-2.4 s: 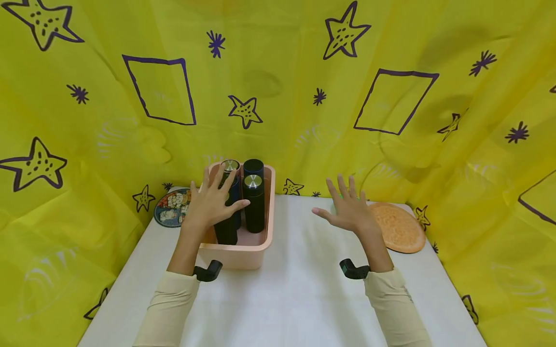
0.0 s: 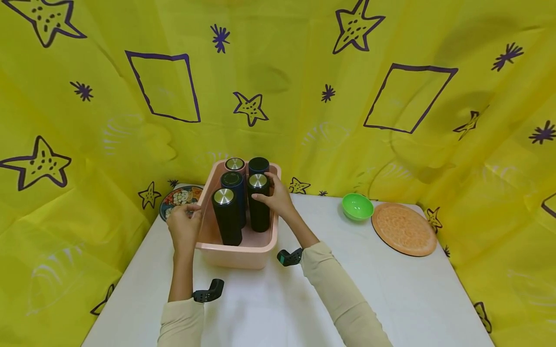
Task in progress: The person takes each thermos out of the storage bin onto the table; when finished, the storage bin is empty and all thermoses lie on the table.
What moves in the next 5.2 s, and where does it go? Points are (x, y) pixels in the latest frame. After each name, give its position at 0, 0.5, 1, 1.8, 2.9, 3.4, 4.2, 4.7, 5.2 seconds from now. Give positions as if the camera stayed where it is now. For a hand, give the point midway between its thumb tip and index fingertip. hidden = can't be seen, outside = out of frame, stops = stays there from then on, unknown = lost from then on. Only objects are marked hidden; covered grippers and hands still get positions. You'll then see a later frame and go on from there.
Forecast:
black thermos with silver top: (259, 203) (259, 204) (259, 205) (257, 206) (277, 164) (298, 167) (302, 199) (302, 206) (302, 207)
right hand: (263, 184) (262, 188) (261, 191) (260, 189) (286, 145) (307, 148) (309, 183) (309, 191) (309, 191)

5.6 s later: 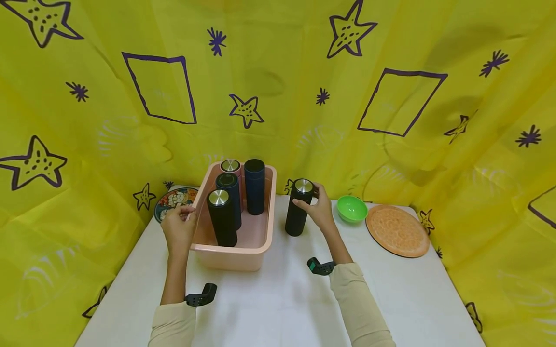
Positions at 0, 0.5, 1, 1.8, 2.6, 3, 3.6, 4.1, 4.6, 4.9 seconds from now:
right hand: (307, 192) (307, 192) (307, 192) (308, 184) (293, 166) (264, 175) (235, 193) (225, 199) stops

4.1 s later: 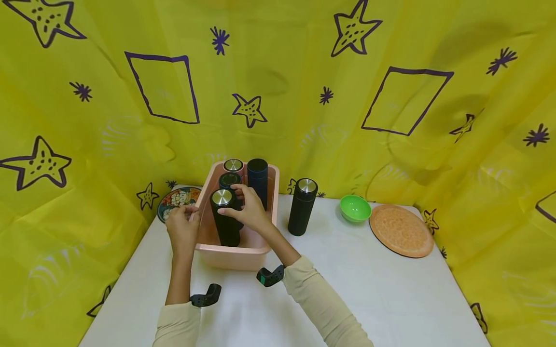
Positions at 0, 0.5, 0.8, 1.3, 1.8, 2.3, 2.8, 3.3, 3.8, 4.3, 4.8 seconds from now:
black thermos with silver top: (226, 218) (226, 217) (226, 218) (226, 219) (226, 220) (227, 221) (228, 221) (231, 220) (233, 214) (241, 198) (265, 182)
right hand: (229, 199) (227, 200) (227, 200) (227, 203) (226, 204) (227, 207) (227, 209) (230, 207) (234, 197) (246, 177) (272, 158)

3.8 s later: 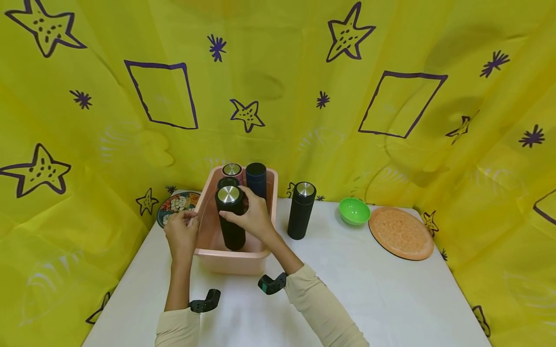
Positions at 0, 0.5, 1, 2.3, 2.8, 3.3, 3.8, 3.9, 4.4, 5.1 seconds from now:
black thermos with silver top: (232, 218) (239, 202) (262, 185) (304, 205) (320, 214) (327, 214) (324, 214) stops
right hand: (232, 201) (244, 180) (269, 162) (314, 184) (332, 193) (338, 196) (335, 196) stops

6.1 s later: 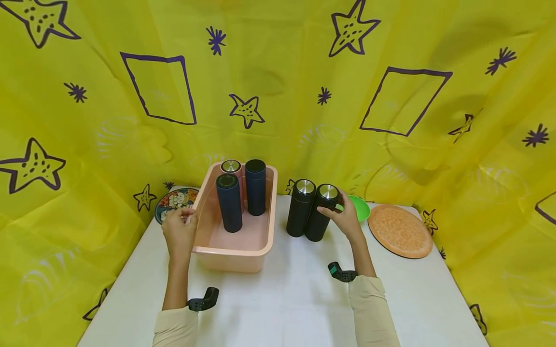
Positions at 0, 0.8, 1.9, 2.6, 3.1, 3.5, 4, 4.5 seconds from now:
right hand: (332, 198) (337, 190) (311, 164) (266, 173) (250, 181) (240, 182) (233, 184) (232, 185)

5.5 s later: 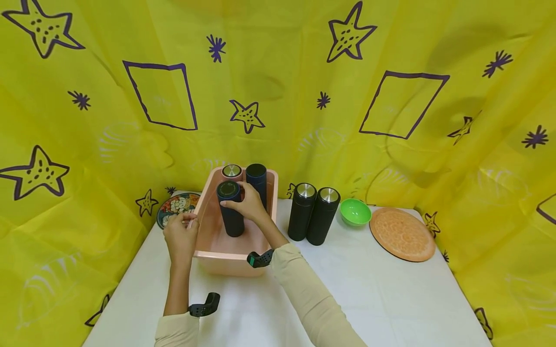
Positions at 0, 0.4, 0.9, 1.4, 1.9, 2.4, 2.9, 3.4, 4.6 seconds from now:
navy blue thermos: (231, 209) (231, 209) (234, 209) (235, 204) (239, 192) (252, 181) (276, 183) (296, 194) (305, 225)
right hand: (233, 192) (232, 192) (234, 188) (235, 180) (240, 168) (256, 155) (283, 157) (308, 170) (313, 207)

